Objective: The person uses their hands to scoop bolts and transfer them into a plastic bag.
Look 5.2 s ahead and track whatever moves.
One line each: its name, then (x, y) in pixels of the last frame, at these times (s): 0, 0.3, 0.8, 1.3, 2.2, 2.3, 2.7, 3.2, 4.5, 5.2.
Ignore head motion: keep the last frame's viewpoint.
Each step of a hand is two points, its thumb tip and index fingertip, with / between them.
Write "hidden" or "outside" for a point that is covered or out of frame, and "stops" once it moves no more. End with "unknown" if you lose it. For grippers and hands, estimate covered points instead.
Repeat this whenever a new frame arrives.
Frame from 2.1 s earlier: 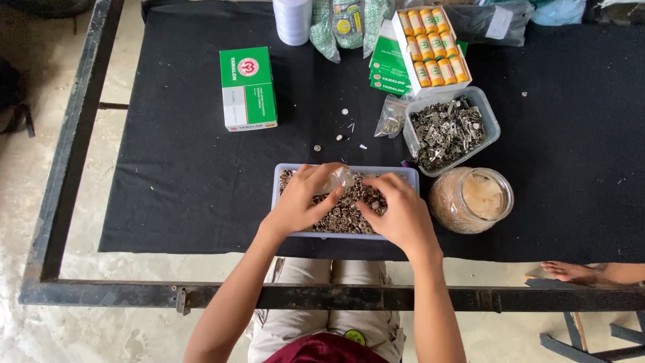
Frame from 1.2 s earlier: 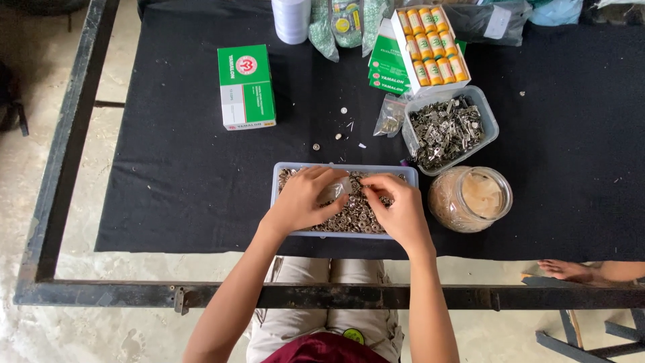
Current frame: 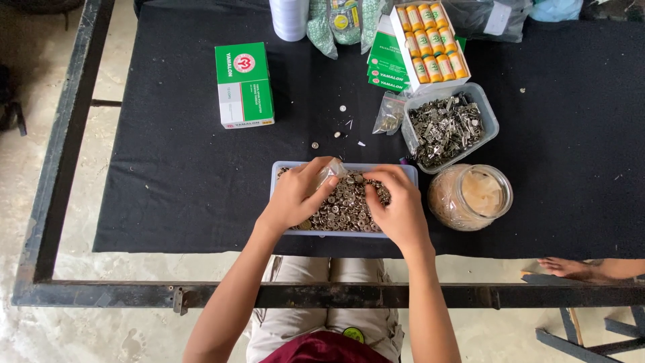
small clear plastic bag: (331, 172) (335, 177) (334, 180) (333, 181) (334, 192) (336, 191) (332, 186) (334, 191) (336, 194) (343, 214)
left hand: (334, 182)/(336, 164) (338, 185)/(342, 170) (347, 200)/(343, 163) (327, 192)/(341, 172) (331, 200)/(339, 185) (331, 198)/(339, 186) (329, 194)/(339, 180) (331, 194)/(346, 184) (333, 198)/(347, 188) (342, 213)/(353, 209)
right hand: (368, 187)/(363, 175) (355, 194)/(348, 186) (369, 185)/(358, 175) (358, 192)/(353, 184) (370, 189)/(365, 185) (366, 193)/(362, 189) (361, 193)/(357, 186) (365, 189)/(360, 183) (371, 196)/(362, 182) (377, 213)/(373, 208)

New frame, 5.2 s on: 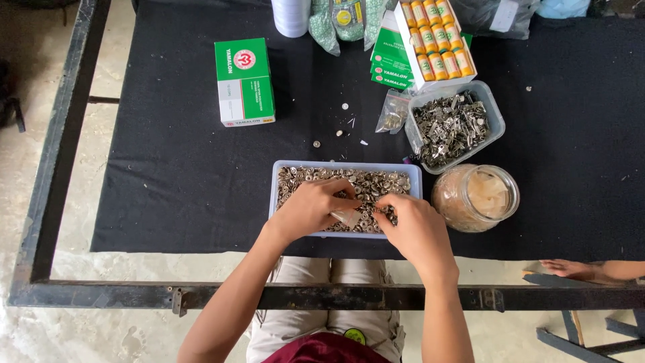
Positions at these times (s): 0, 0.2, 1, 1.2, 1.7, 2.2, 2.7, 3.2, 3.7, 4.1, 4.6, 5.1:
small clear plastic bag: (346, 216) (348, 215) (332, 189) (331, 187) (332, 203) (317, 208) (322, 212) (328, 202) (333, 194) (337, 189) stops
small bunch of metal fasteners: hidden hidden hidden hidden (358, 203) hidden hidden hidden hidden (355, 182) (349, 181) (372, 183)
left hand: (344, 214)/(355, 211) (345, 212)/(355, 210) (340, 190)/(349, 184) (347, 189)/(351, 182) (358, 202)/(355, 192) (325, 223)/(330, 211) (324, 227)/(333, 216) (338, 201)/(348, 196) (354, 207)/(357, 183) (352, 206)/(350, 183) (350, 203)/(346, 172) (353, 203)/(344, 173)
right hand: (381, 215)/(376, 209) (380, 210)/(377, 209) (352, 194)/(339, 183) (349, 189)/(343, 186) (359, 185)/(339, 182) (354, 217)/(348, 210) (371, 195)/(374, 195) (359, 199)/(347, 196) (355, 191)/(348, 179) (359, 193)/(356, 176) (359, 195)/(349, 166) (374, 188)/(361, 162)

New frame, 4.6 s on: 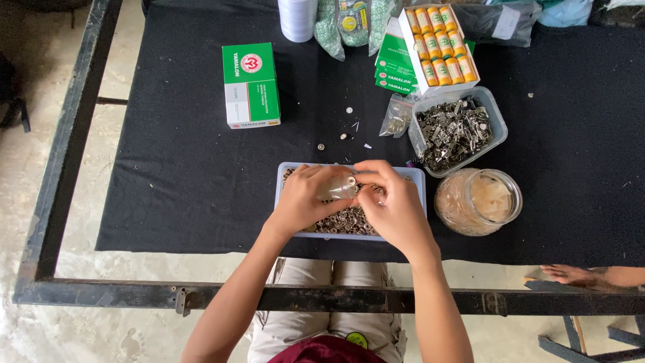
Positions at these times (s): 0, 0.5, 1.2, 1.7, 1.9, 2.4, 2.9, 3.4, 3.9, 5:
small clear plastic bag: (340, 188) (340, 187) (338, 189) (341, 189) (338, 191) (324, 174) (330, 174) (341, 191) (339, 186) (336, 193)
small bunch of metal fasteners: (354, 182) (376, 184) (370, 186) (362, 184) hidden hidden hidden hidden hidden hidden
left hand: (354, 204)/(351, 173) (356, 204)/(349, 174) (355, 200)/(349, 175) (356, 201)/(351, 175) (360, 206)/(356, 174) (313, 153)/(336, 154) (346, 193)/(334, 158) (338, 202)/(346, 183) stops
right hand: (363, 195)/(354, 167) (377, 189)/(365, 163) (358, 188)/(358, 166) (363, 193)/(349, 169) (359, 191)/(353, 165) (375, 196)/(372, 180) (363, 192)/(364, 181) (367, 191)/(364, 186) (367, 192)/(367, 185) (379, 188)/(373, 180)

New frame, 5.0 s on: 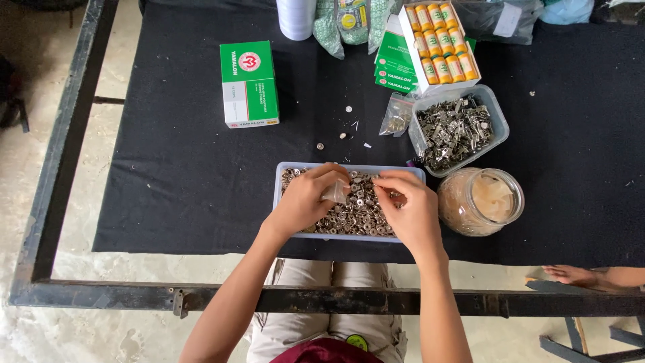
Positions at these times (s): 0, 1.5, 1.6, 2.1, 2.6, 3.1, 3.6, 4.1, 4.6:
small clear plastic bag: (335, 193) (325, 184) (323, 185) (326, 188) (327, 188) (329, 195) (330, 198) (336, 194) (335, 195)
left hand: (337, 197)/(349, 186) (339, 189)/(344, 182) (339, 186)/(344, 183) (340, 190)/(349, 181) (340, 192)/(347, 183) (347, 193)/(352, 186) (348, 196)/(354, 187) (354, 211)/(351, 183) (346, 205)/(344, 184)
right hand: (379, 187)/(373, 180) (364, 183)/(360, 178) (362, 185)/(357, 179) (358, 192)/(355, 180) (358, 194)/(355, 181) (354, 198)/(353, 186) (353, 200)/(353, 188) (362, 195)/(361, 182) (352, 197)/(341, 190)

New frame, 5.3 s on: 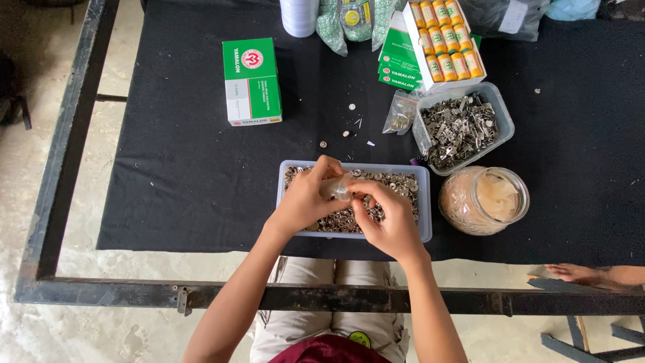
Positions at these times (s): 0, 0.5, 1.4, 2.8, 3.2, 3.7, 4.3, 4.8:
small clear plastic bag: (337, 189) (350, 175) (336, 179) (339, 195) (332, 195) (336, 192) (339, 186) (331, 172)
left hand: (352, 206)/(342, 176) (345, 187)/(350, 168) (340, 197)/(333, 168) (334, 197)/(352, 183) (345, 194)/(352, 185) (361, 206)/(353, 188) (357, 197)/(352, 177) (342, 181)/(328, 168)
right hand: (354, 201)/(346, 191) (375, 188)/(374, 164) (371, 200)/(367, 194) (358, 193)/(355, 186) (361, 193)/(354, 184) (364, 190)/(362, 182) (369, 186)/(362, 180) (391, 205)/(393, 187)

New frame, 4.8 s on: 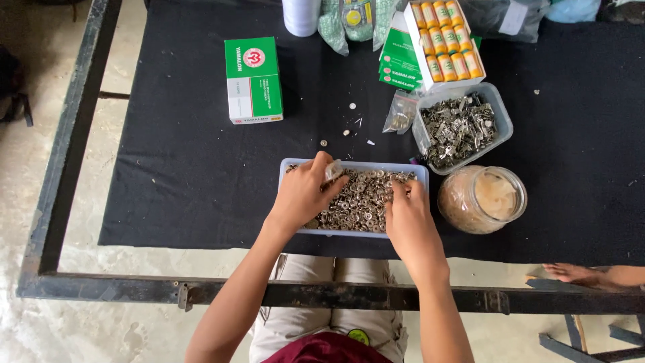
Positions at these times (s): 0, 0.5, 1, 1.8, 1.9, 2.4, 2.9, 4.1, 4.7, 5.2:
small clear plastic bag: (334, 170) (334, 177) (337, 185) (339, 187) (338, 186) (344, 201) (343, 201) (333, 195) (342, 182) (342, 186)
left hand: (344, 180)/(330, 166) (338, 183)/(338, 170) (335, 194)/(346, 177) (340, 194)/(348, 183) (339, 194)/(346, 181) (350, 205)/(353, 199) (342, 203)/(351, 198) (354, 189)/(360, 184) (359, 197)/(358, 163) (359, 204)/(356, 170)
right hand: (393, 204)/(395, 186) (353, 195)/(354, 178) (366, 194)/(360, 185) (362, 198)/(360, 183) (364, 196)/(361, 183) (368, 194)/(368, 182) (386, 196)/(373, 192) (371, 189)/(357, 180) (379, 192)/(363, 173) (368, 189)/(360, 173)

